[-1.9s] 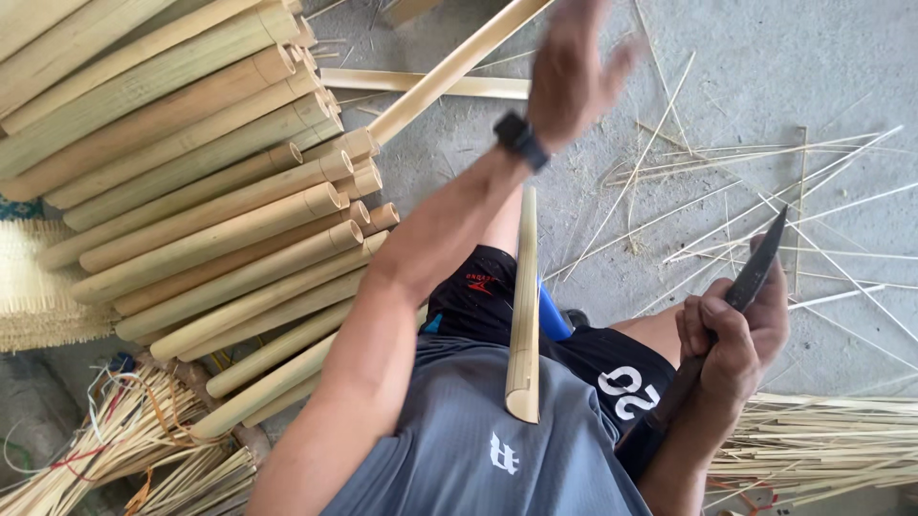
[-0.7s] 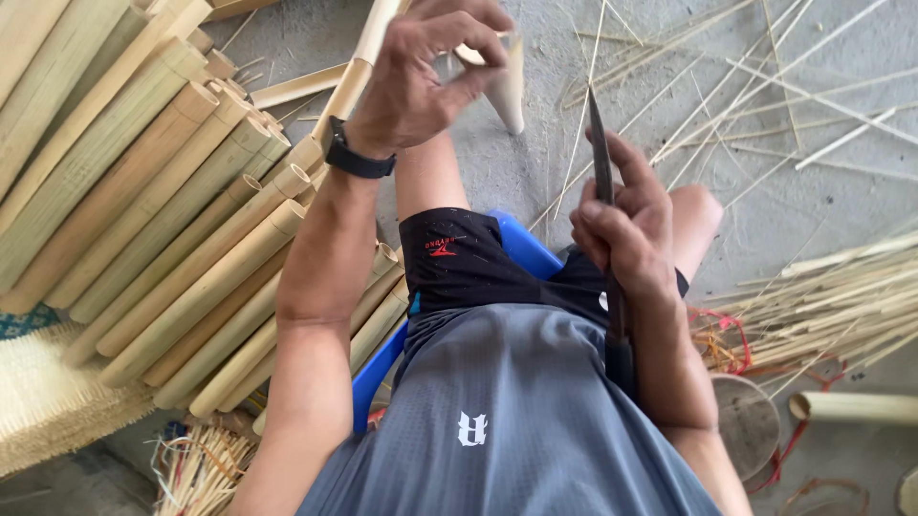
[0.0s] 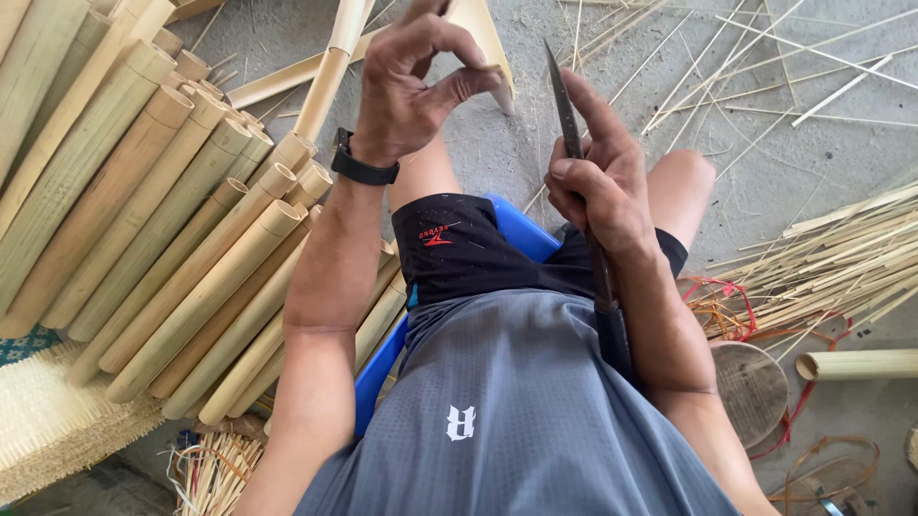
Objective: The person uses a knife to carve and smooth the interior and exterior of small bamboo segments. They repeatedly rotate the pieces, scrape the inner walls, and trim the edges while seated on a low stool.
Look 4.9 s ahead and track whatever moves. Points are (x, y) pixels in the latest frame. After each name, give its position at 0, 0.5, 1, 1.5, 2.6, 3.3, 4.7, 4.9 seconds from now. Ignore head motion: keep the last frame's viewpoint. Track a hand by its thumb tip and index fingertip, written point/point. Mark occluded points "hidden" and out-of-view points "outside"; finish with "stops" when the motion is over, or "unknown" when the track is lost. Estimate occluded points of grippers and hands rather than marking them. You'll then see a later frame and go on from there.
long dark knife: (587, 208) (568, 201) (553, 200) (598, 211) (509, 168) (489, 162) (598, 227) (606, 222)
split half bamboo segment: (480, 43) (499, 42) (495, 52) (432, 56) (439, 81) (407, 81) (257, 69) (401, 32)
left hand: (495, 88)/(479, 61) (522, 104)/(510, 83) (521, 109)/(503, 84) (471, 92)/outside (405, 65)/(376, 65) (344, 75)/(314, 73) outside outside
right hand: (558, 166)/(562, 69) (547, 185)/(547, 79) (531, 184)/(548, 87) (575, 133)/(585, 86) (485, 159)/(500, 94) (472, 151)/(483, 90) (572, 158)/(576, 147) (599, 180)/(571, 143)

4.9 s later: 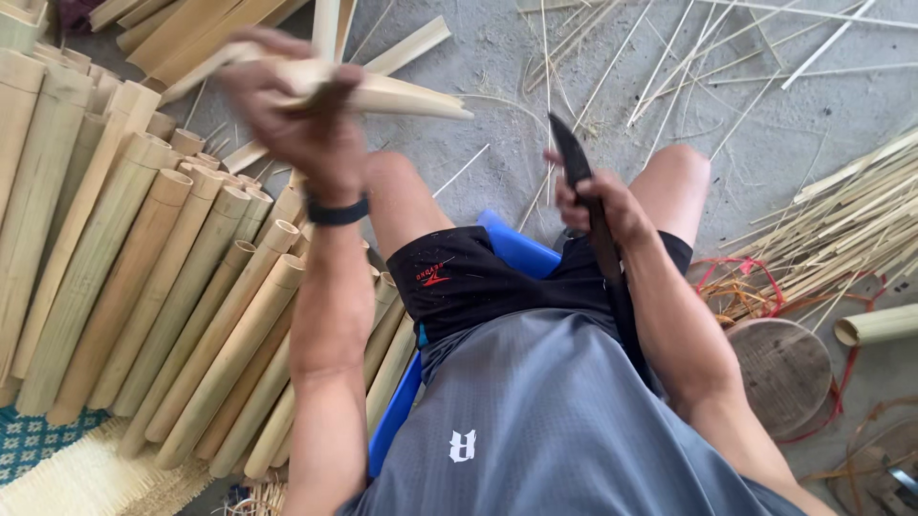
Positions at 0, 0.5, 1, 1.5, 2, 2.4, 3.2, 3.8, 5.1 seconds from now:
long dark knife: (597, 226) (576, 218) (523, 206) (523, 205) (521, 188) (521, 207) (518, 188) (514, 214) (505, 215)
split half bamboo segment: (366, 93) (457, 90) (464, 109) (464, 112) (456, 100) (472, 121) (463, 111) (474, 133) (472, 137)
left hand: (362, 68)/(300, 67) (491, 134)/(472, 115) (487, 140)/(476, 122) (484, 141)/(478, 126) (477, 132)/(465, 118) (477, 148)/(478, 129) (477, 147)/(467, 131) (473, 160)/(473, 140) (476, 170)/(466, 146)
right hand: (583, 189)/(551, 158) (556, 199)/(541, 114) (506, 199)/(503, 111) (507, 201)/(501, 113) (507, 185)/(500, 111) (515, 212)/(516, 104) (503, 184)/(500, 104) (509, 219)/(517, 107) (500, 218)/(506, 102)

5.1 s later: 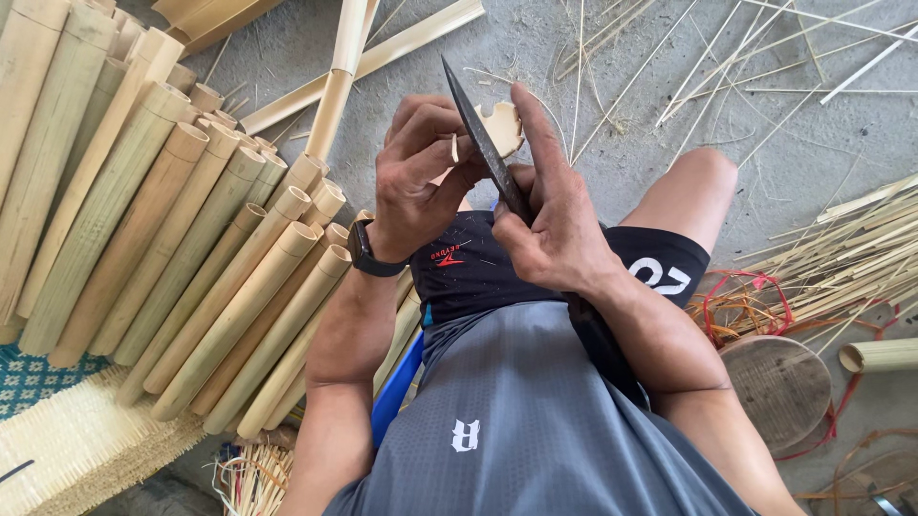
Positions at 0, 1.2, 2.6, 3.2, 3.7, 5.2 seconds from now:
long dark knife: (524, 215) (541, 206) (526, 207) (519, 198) (519, 214) (528, 223)
split half bamboo segment: (496, 129) (511, 104) (496, 106) (485, 118) (480, 110) (494, 124)
left hand: (497, 164)/(489, 139) (505, 148)/(498, 131) (489, 155)/(488, 134) (483, 153)/(471, 141) (484, 150)/(473, 133) (476, 159)/(483, 145)
right hand: (518, 217)/(536, 92) (532, 207)/(552, 82) (521, 213)/(541, 82) (503, 181)/(509, 81) (515, 221)/(527, 91) (519, 229)/(514, 83)

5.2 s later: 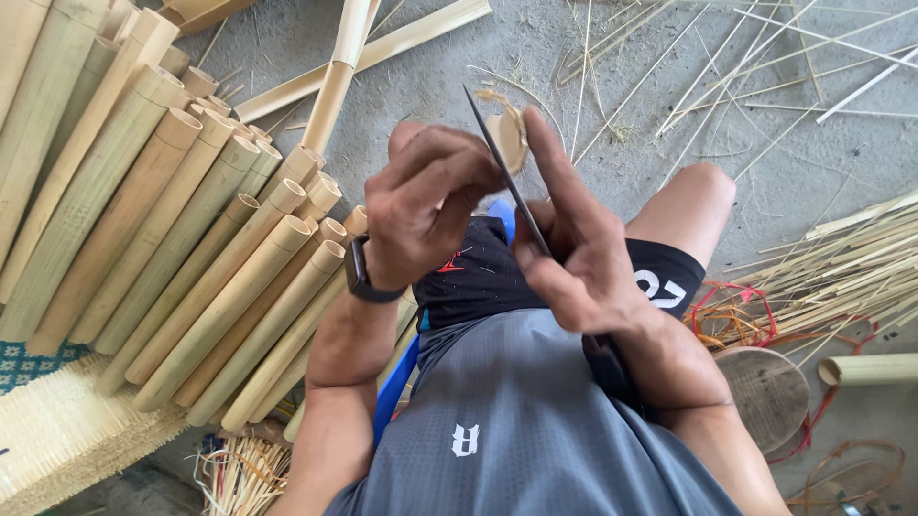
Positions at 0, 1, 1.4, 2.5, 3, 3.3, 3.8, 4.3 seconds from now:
long dark knife: (538, 236) (553, 233) (539, 230) (539, 209) (534, 216) (529, 223) (531, 211) (605, 196)
split half bamboo segment: (506, 136) (483, 59) (480, 80) (506, 48) (474, 33) (466, 27) (413, 61) (369, 99)
thin bamboo strip: hidden hidden hidden (459, 124) (433, 93) (403, 65) (362, 136) (323, 194)
left hand: (486, 171)/(495, 157) (472, 102)/(462, 89) (480, 129)/(466, 115) (492, 116)/(489, 86) (494, 47)/(472, 61) (486, 14)/(465, 30) (369, 84)/(355, 79) (157, 170)/(169, 202)
right hand: (528, 242)/(530, 98) (532, 236)/(529, 110) (517, 215)/(520, 80) (513, 182)/(527, 66) (498, 149)/(501, 47) (485, 142)/(494, 77) (497, 131)/(518, 73) (622, 100)/(686, 41)

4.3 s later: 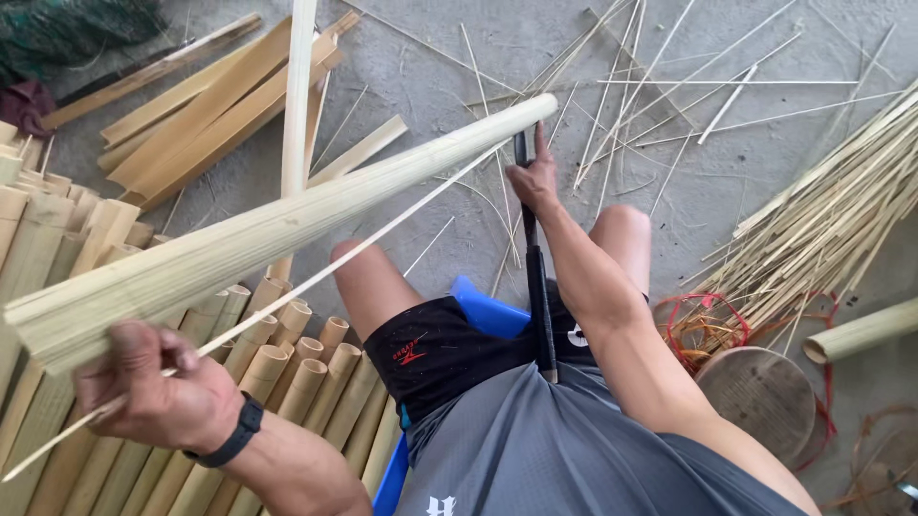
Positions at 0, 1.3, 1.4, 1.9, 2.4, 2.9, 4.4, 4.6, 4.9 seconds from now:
long dark knife: (532, 244) (662, 237) (658, 238) (651, 261) hidden hidden (625, 271) (544, 294) (496, 267)
split half bamboo segment: (294, 222) (254, 177) stops
hollow bamboo tube: hidden hidden hidden (239, 477) (239, 477) (246, 458) (360, 255) (295, 332) (264, 319)
thin bamboo strip: (265, 311) (237, 199) (300, 163) hidden hidden hidden hidden hidden hidden
left hand: (109, 330)/(124, 355) (419, 124)/(421, 105) (478, 149)/(481, 128) (385, 240)/(362, 218) (377, 376)/(357, 352) (357, 357)/(355, 350) (424, 162)/(364, 108) (466, 197)/(405, 139) (465, 192)/(404, 130)
right hand: (516, 166)/(549, 111) (681, 180)/(743, 121) (678, 177)/(739, 119) (714, 148)/(696, 169) unknown

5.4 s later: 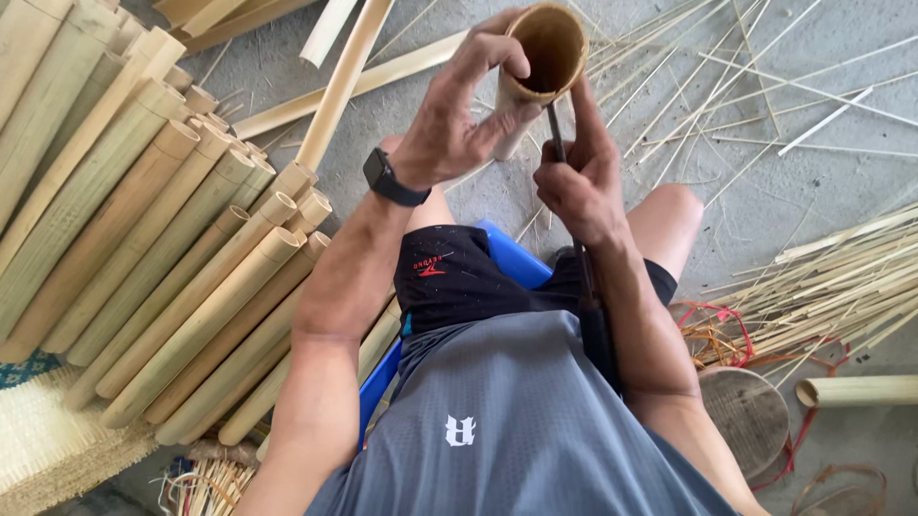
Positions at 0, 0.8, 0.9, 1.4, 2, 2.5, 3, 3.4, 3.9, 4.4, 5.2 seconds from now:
long dark knife: (574, 222) (616, 232) (602, 223) (567, 214) (564, 234) (574, 233) (574, 244) (573, 238) (561, 229) (551, 222) (548, 220)
hollow bamboo tube: (539, 64) (597, 57) (626, 58) hidden hidden hidden hidden hidden hidden hidden hidden
left hand: (537, 113)/(520, 58) (539, 100)/(524, 75) (544, 120)/(533, 91) (540, 127)/(542, 99) (538, 141)/(528, 119) (530, 145)/(529, 125) (520, 213)/(506, 184) (525, 430)/(537, 442) (534, 230)/(504, 203) (517, 148)/(519, 125) (521, 152)/(510, 130)
right hand: (549, 174)/(577, 67) (594, 200)/(618, 83) (575, 191)/(615, 72) (554, 192)/(611, 71) (536, 187)/(571, 76) (555, 216)/(588, 86) (548, 216)/(586, 85) (554, 222)/(593, 90) (548, 218)/(586, 90) (539, 210)/(584, 83) (528, 198)/(545, 95)

